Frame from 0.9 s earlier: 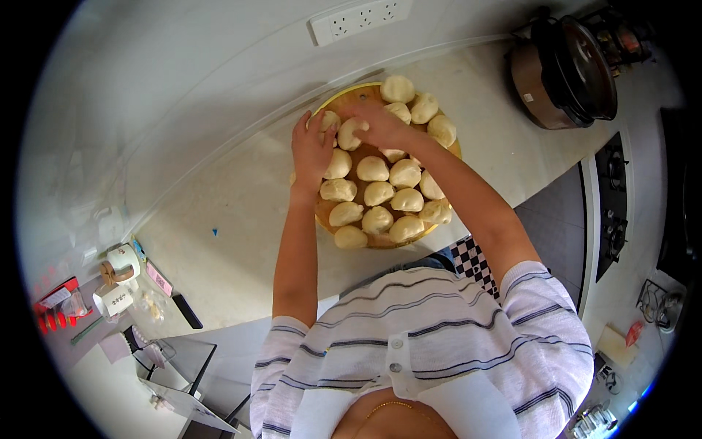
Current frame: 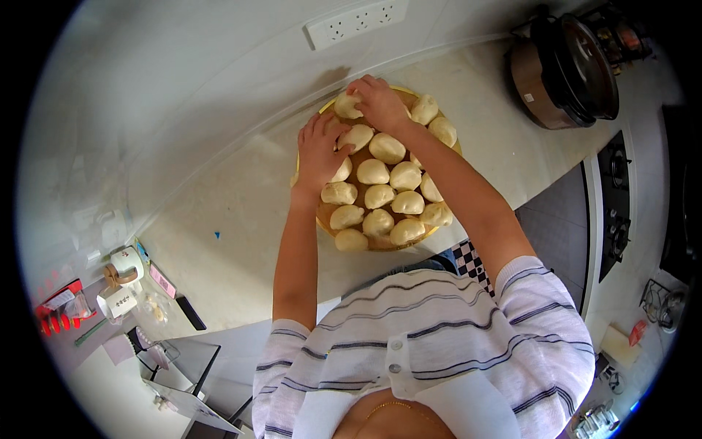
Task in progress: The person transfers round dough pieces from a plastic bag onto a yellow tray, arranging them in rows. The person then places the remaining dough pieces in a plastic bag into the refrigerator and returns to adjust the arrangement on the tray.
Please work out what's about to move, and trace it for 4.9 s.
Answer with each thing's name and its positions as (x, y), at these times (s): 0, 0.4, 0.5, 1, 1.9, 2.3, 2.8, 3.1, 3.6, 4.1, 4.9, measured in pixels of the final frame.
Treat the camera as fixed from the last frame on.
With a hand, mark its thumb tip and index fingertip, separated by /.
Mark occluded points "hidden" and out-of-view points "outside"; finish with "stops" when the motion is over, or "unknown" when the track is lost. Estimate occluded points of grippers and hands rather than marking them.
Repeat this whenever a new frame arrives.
round dough piece: (349, 105) (344, 115) (343, 116) (351, 113) (362, 117) stops
round dough piece: (401, 113) (401, 113) (401, 113) (401, 113) (390, 116) (392, 117) (392, 117) (392, 117) (392, 117) (390, 119) (387, 106)
left hand: (350, 146)/(346, 127) (352, 148)/(349, 127) (353, 147)/(349, 126) (351, 146)/(346, 127) (350, 145)/(344, 122) (370, 184)/(377, 165) (368, 176)/(376, 161) (367, 175)/(368, 156) (381, 156)/(388, 137) (384, 159)/(393, 146) (364, 137)/(369, 124)
right hand: (361, 106)/(352, 94) (357, 125)/(339, 114) (358, 121)/(339, 110) (359, 116)/(344, 102) (385, 127)/(382, 116) (392, 153)/(393, 136) (401, 150)/(404, 135) (397, 152)/(396, 137) (409, 141)/(405, 133) (409, 125)/(387, 107) (393, 120)/(392, 96)

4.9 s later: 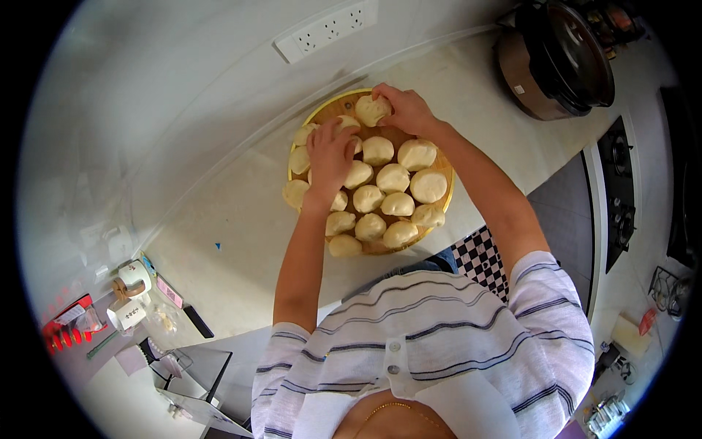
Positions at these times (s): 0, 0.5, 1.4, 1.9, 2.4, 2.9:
round dough piece: (409, 113) (407, 116) (396, 122) (390, 124) (391, 123) (381, 130)
left hand: (352, 142)/(356, 129) (353, 140)/(358, 125) (373, 147)/(360, 130) (370, 153)/(367, 145) (377, 161)/(371, 144) (372, 166)/(371, 149)
right hand: (381, 122)/(378, 98) (394, 101)/(404, 81) (403, 132)/(396, 110) (396, 134)/(392, 111) (398, 135)/(394, 114) (391, 142)/(379, 125)

